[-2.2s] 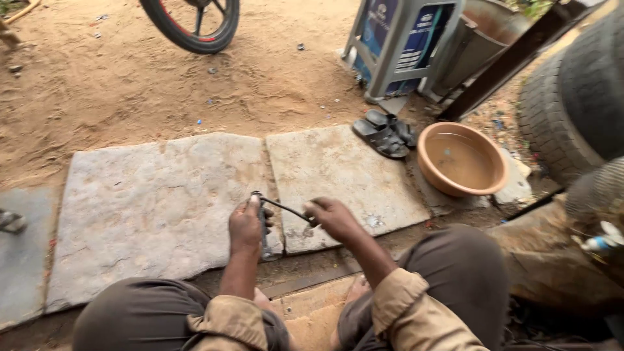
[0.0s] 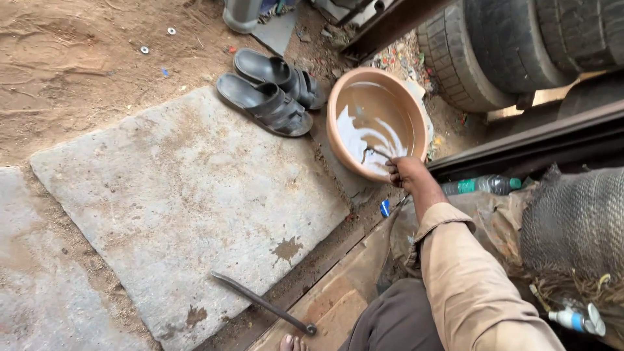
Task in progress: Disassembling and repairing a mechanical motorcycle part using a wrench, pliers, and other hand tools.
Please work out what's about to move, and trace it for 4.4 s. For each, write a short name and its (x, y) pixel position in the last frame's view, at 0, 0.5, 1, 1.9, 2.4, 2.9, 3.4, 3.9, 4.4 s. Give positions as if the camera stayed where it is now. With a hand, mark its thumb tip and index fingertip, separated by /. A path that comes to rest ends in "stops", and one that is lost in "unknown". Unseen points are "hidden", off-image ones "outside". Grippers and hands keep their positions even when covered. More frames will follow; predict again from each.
bent metal socket wrench: (382, 155) (403, 152) (419, 140) (283, 252) (266, 273) (265, 259) (267, 260) (270, 257) (280, 257)
dark metal pliers: hidden hidden hidden (84, 349) (95, 332) (90, 338) (99, 329) (109, 322) (113, 329)
right hand: (393, 158)/(388, 164) (410, 159)/(402, 161) (422, 151)/(410, 159) (273, 269)/(275, 270) (270, 288)/(277, 288) (268, 280)/(262, 283) (271, 283)/(269, 288) (277, 275)/(273, 285) (280, 273)/(272, 285)

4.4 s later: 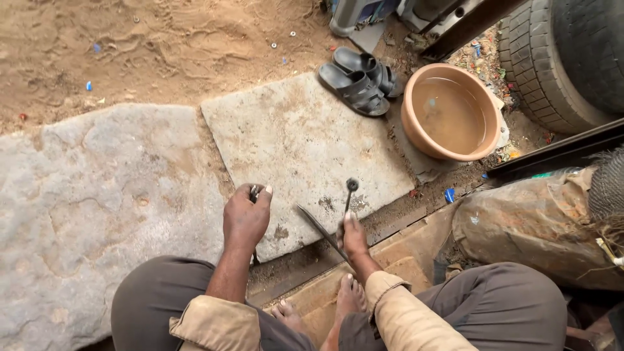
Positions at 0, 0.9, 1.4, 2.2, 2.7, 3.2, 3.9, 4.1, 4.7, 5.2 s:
bent metal socket wrench: (348, 204) (337, 197) (336, 209) (345, 184) (393, 143) (450, 139) (467, 122) (450, 140) (351, 198) (342, 220)
dark metal pliers: (254, 195) (260, 197) (262, 197) (263, 195) (263, 200) (250, 209) (262, 208) (268, 205) (268, 197) (265, 199)
left hand: (268, 189)/(261, 193) (273, 194)/(264, 196) (275, 195)/(265, 197) (276, 192)/(267, 195) (277, 194)/(265, 195) (265, 205)/(253, 206) (278, 205)/(262, 204) (283, 203)/(268, 202) (279, 198)/(264, 193) (277, 200)/(261, 196)
right hand: (346, 216)/(339, 225) (341, 211)/(336, 222) (340, 222)/(336, 235) (358, 191)/(357, 212) (401, 142)/(399, 158) (455, 140)/(449, 142) (474, 130)/(472, 134) (449, 142)/(442, 143) (345, 217)/(344, 224) (347, 223)/(341, 229)

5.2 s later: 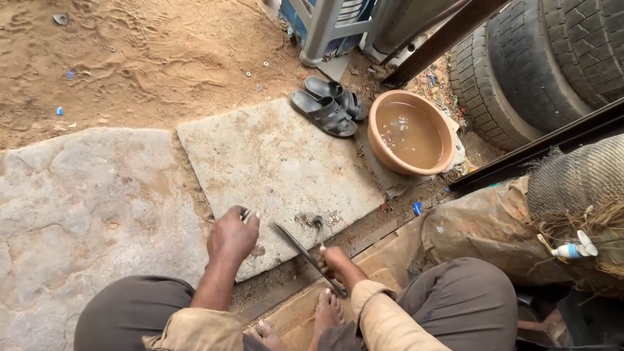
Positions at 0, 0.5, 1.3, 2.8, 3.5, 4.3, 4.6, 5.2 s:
bent metal socket wrench: (322, 238) (323, 228) (322, 214) (317, 235) (306, 230) (329, 215) (316, 217) (320, 233)
right hand: (326, 241)/(321, 247) (328, 238)/(323, 244) (324, 233)/(319, 241) (325, 237)/(322, 246) (314, 236)/(314, 250) (328, 230)/(321, 241) (320, 238)/(316, 248) (322, 240)/(319, 252)

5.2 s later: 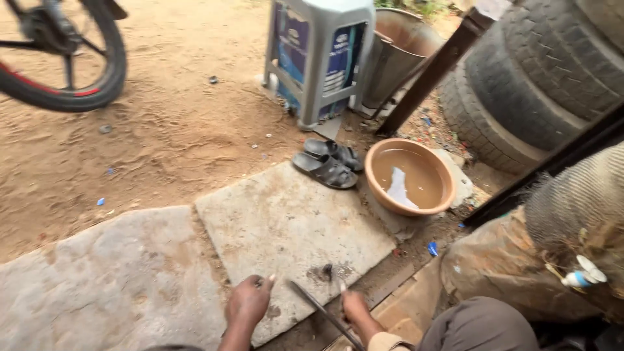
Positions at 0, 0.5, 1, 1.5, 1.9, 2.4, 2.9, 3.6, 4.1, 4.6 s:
bent metal socket wrench: (337, 280) (254, 267) (231, 270) (259, 274) (271, 270) (286, 285) (291, 308) (294, 325) (297, 333) (291, 317)
small open-ended spanner: hidden hidden (263, 304) (308, 268) (303, 272) (308, 277) (311, 290) (313, 310) (314, 320) (311, 305)
dark metal pliers: (258, 284) (256, 286) (254, 289) (260, 303) hidden hidden hidden hidden hidden hidden
left hand: (272, 277)/(259, 280) (266, 264)/(271, 274) (240, 270)/(253, 269) (257, 275)/(268, 273) (269, 273)/(280, 276) (282, 281)/(287, 295) (289, 305)/(301, 321) (294, 324)/(300, 345) (299, 327)/outside (293, 319)/(295, 338)
right hand: (340, 287)/(339, 299) (275, 279)/(275, 297) (268, 316)/(269, 321) (311, 264)/(305, 276) (302, 277)/(301, 275) (308, 282)/(308, 279) (306, 289)/(325, 292) (310, 312)/(328, 312) (313, 322)/(335, 319) (310, 308)/(326, 308)

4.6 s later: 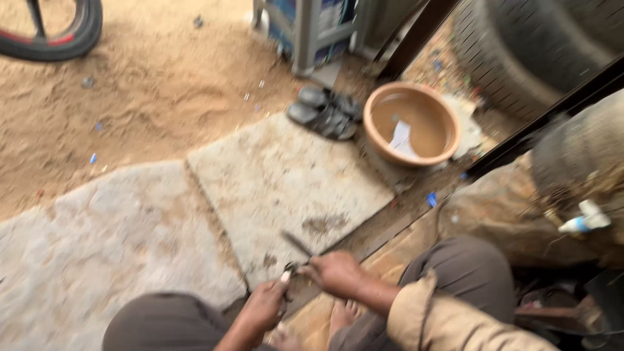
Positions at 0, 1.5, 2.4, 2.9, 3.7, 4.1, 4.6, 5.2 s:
bent metal socket wrench: (285, 279) (278, 269) (272, 293) (280, 293) (284, 294) (292, 288) (287, 284) (290, 292)
small open-ended spanner: (303, 268) (295, 285) (292, 287) (286, 292) (288, 301) (284, 299) hidden hidden
dark metal pliers: hidden (279, 295) (268, 284) (265, 279) (264, 278) (268, 279) (268, 272) (291, 271)
left hand: (286, 281)/(289, 298) (268, 262)/(274, 247) (262, 256)/(275, 261) (256, 255)/(269, 262) (254, 257)/(268, 265) (257, 259)/(269, 268) (287, 268)/(274, 258) (289, 275)/(287, 258)
right hand: (301, 272)/(318, 271) (288, 274)/(284, 272) (287, 278)/(283, 282) (282, 284)/(282, 286) (284, 285)/(277, 283) (280, 283)/(275, 282) (287, 277)/(288, 278) (298, 275)/(298, 270)

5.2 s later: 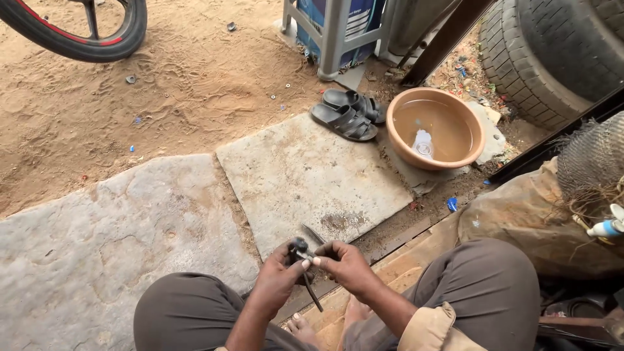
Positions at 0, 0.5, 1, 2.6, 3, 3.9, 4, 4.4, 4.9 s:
bent metal socket wrench: (306, 278) (299, 261) (294, 268) (289, 270) (297, 275) (292, 275) (293, 275) (281, 276) (273, 243)
dark metal pliers: (308, 257) (314, 263) (311, 262) hidden (310, 272) (312, 279) (312, 277) (312, 278) (308, 249)
left hand: (306, 261)/(305, 246) (293, 244)/(304, 248) (291, 247)/(297, 237) (287, 239)/(290, 255) (290, 237)/(294, 254) (294, 236)/(300, 248) (294, 236)/(299, 248) (269, 237)/(287, 247) (271, 237)/(282, 241)

